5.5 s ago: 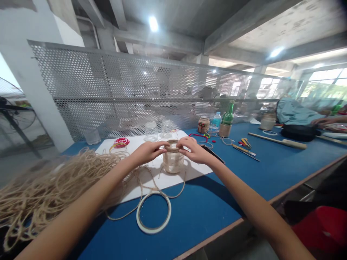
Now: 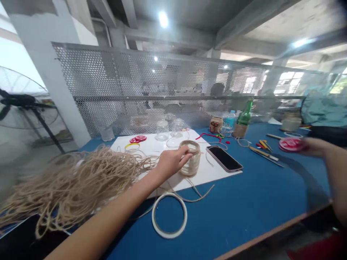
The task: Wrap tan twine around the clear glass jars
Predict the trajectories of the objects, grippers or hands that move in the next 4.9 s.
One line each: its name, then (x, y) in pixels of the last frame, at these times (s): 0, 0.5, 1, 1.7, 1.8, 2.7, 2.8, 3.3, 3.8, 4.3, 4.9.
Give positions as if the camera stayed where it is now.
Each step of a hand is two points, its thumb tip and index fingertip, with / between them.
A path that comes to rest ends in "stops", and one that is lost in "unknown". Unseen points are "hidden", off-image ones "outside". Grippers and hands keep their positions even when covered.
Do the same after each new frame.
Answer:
tan twine strand: (192, 188) (194, 184) (195, 186) (193, 185) (194, 185) (205, 187) (207, 187) (209, 187) (211, 187) (213, 187) (216, 187)

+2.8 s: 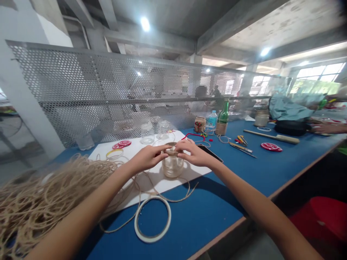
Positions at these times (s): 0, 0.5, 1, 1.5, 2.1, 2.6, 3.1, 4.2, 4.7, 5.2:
tan twine strand: (188, 184) (190, 184) (192, 183) (193, 183) (196, 183) (196, 183) (197, 182) (198, 178) (201, 178) (202, 178)

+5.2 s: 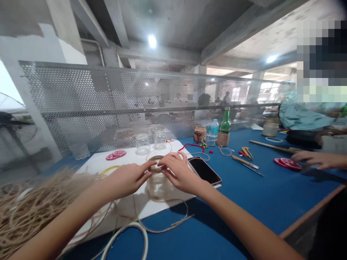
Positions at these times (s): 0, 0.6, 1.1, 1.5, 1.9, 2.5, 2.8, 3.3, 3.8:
left hand: (152, 173)/(156, 163) (152, 173)/(156, 165) (156, 173)/(160, 170) (155, 172)/(161, 165) (154, 173)/(159, 166) (155, 172)/(158, 169) (156, 173)/(154, 174) (154, 173)/(159, 168) unknown
right hand: (164, 171)/(159, 168) (168, 170)/(162, 171) (165, 171)/(162, 171) (167, 172)/(162, 174) (167, 172)/(164, 174) (162, 174)/(162, 174) (167, 167)/(164, 167) (165, 172)/(162, 168) (164, 174)/(161, 172)

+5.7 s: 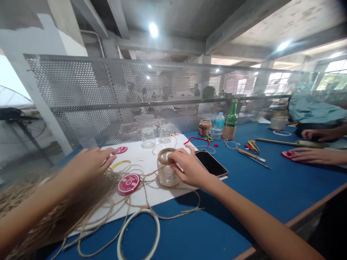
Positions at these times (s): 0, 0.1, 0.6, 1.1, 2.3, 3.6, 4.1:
tan twine strand: (199, 198) (199, 199) (199, 197) (201, 196) (204, 193) stops
left hand: (120, 158)/(120, 157) (133, 161)/(134, 157) (160, 165)/(159, 157) (162, 163)/(164, 159) (168, 161)/(167, 162) (167, 160)/(168, 159) (166, 159)/(171, 156)
right hand: (174, 165)/(170, 165) (174, 165)/(170, 165) (173, 165)/(170, 164) (181, 161)/(176, 162) (181, 159)/(176, 161) (176, 160)/(172, 159) (176, 159)/(172, 159)

